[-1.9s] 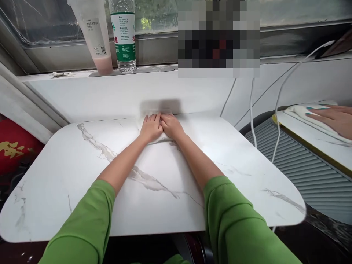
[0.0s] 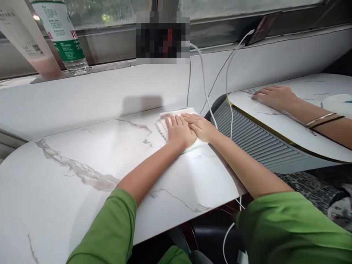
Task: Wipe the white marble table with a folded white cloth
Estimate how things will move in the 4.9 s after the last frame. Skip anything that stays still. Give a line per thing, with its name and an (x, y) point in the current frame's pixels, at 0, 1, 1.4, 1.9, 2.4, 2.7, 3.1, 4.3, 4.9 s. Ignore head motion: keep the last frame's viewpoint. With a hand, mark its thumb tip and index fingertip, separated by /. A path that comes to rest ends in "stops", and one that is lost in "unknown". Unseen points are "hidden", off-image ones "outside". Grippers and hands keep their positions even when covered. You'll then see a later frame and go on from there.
folded white cloth: (181, 129) (169, 120) (170, 159) (157, 159) (141, 123) (141, 124) (139, 165) (113, 132) (112, 130)
left hand: (189, 128)/(180, 117) (176, 118)/(171, 109) (186, 164)/(179, 146) (164, 157)/(160, 141) (141, 116)/(144, 114) (141, 119)/(142, 113) (141, 165)/(139, 147) (114, 128)/(113, 120) (114, 127)/(113, 119)
right hand: (188, 124)/(176, 119) (177, 115)/(169, 109) (187, 158)/(177, 144) (164, 152)/(159, 140) (144, 114)/(141, 115) (144, 117)/(142, 112) (143, 160)/(142, 145) (115, 126)/(116, 119) (115, 124)/(115, 118)

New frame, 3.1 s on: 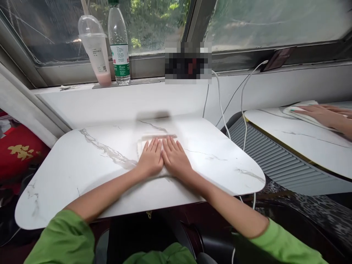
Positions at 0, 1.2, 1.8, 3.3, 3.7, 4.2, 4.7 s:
folded white cloth: (159, 155) (139, 129) (138, 127) (173, 172) (174, 167) (169, 136) (166, 124)
left hand: (162, 154)/(161, 142) (141, 126)/(140, 119) (141, 125)/(139, 118) (181, 174)/(173, 157) (182, 166)/(175, 150) (175, 134)/(170, 127) (170, 122)/(167, 116)
right hand: (164, 152)/(163, 140) (142, 124)/(142, 119) (142, 123)/(141, 118) (180, 169)/(173, 155) (181, 160)/(176, 149) (174, 134)/(170, 127) (170, 120)/(167, 116)

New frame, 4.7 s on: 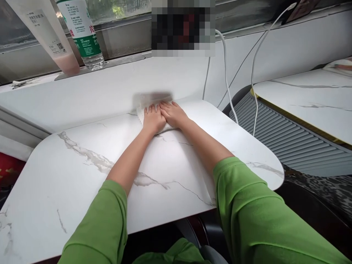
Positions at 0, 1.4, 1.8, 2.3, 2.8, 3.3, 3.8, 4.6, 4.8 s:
folded white cloth: (157, 116) (158, 139) (145, 192) (113, 153) (110, 130) (111, 132) (94, 191) (74, 159) (78, 146)
left hand: (161, 113)/(158, 105) (162, 140)/(158, 126) (150, 196)/(147, 171) (113, 155)/(114, 140) (108, 129)/(110, 119) (108, 131)/(110, 121) (96, 194)/(99, 172) (69, 158)/(73, 147) (72, 145)/(76, 136)
right hand: (162, 110)/(158, 105) (163, 135)/(160, 124) (150, 190)/(147, 167) (113, 150)/(114, 138) (110, 125)/(112, 118) (110, 127)/(111, 119) (93, 190)/(97, 170) (67, 157)/(72, 146) (71, 144)/(75, 135)

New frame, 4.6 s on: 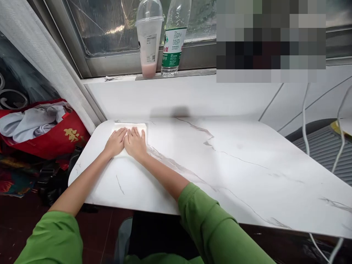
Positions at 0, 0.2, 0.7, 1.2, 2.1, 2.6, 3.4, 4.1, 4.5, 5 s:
folded white cloth: (128, 139) (130, 131) (132, 124) (128, 140) (100, 161) (113, 129) (116, 126) (123, 179) (128, 168) (132, 127)
left hand: (125, 138)/(128, 130) (127, 128)/(130, 122) (130, 120)/(132, 115) (125, 139)/(128, 131) (96, 160)/(100, 148) (111, 127)/(114, 121) (115, 123)/(118, 117) (121, 175)/(123, 159) (125, 167)/(126, 153) (130, 125)/(131, 119)
right hand: (127, 136)/(129, 129) (129, 127)/(130, 121) (130, 119)/(132, 116) (124, 138)/(128, 131) (95, 164)/(99, 149) (111, 129)/(113, 122) (116, 125)/(117, 118) (122, 181)/(122, 163) (127, 170)/(125, 156) (133, 125)/(130, 120)

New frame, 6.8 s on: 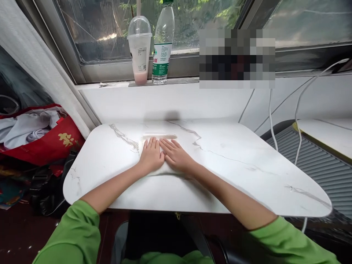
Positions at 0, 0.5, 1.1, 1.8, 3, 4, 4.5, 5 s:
folded white cloth: (160, 154) (159, 127) (162, 134) (201, 175) (185, 126) (266, 185) (256, 161) (230, 127)
left hand: (162, 152)/(159, 141) (160, 123)/(159, 120) (164, 133)/(161, 124) (213, 175)/(201, 157) (190, 123)/(186, 117) (297, 200)/(272, 170) (278, 164)/(257, 145) (239, 126)/(229, 117)
right hand: (164, 154)/(158, 142) (163, 125)/(158, 119) (166, 133)/(162, 126) (213, 172)/(199, 157) (192, 122)/(185, 116) (287, 190)/(264, 168) (272, 160)/(252, 145) (237, 124)/(226, 117)

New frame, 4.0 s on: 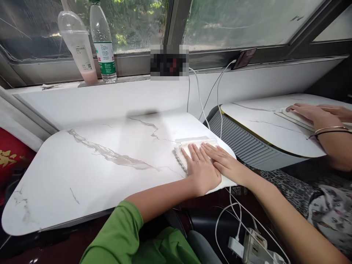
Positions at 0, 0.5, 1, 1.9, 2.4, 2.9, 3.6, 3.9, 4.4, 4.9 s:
folded white cloth: (200, 160) (195, 143) (178, 119) (178, 128) (194, 150) (179, 140) (155, 121) stops
left hand: (215, 166)/(201, 148) (205, 143)/(193, 131) (183, 117)/(176, 111) (183, 127)/(181, 119) (208, 154)/(201, 140) (187, 140)/(184, 130) (159, 116)/(157, 111) (160, 117)/(157, 111) stops
right hand: (212, 160)/(198, 147) (204, 140)/(191, 131) (183, 116)/(175, 111) (186, 126)/(180, 119) (209, 149)/(197, 139) (189, 136)/(181, 129) (161, 115)/(156, 112) (162, 115)/(156, 112) (164, 116)/(158, 113) (163, 118)/(159, 113)

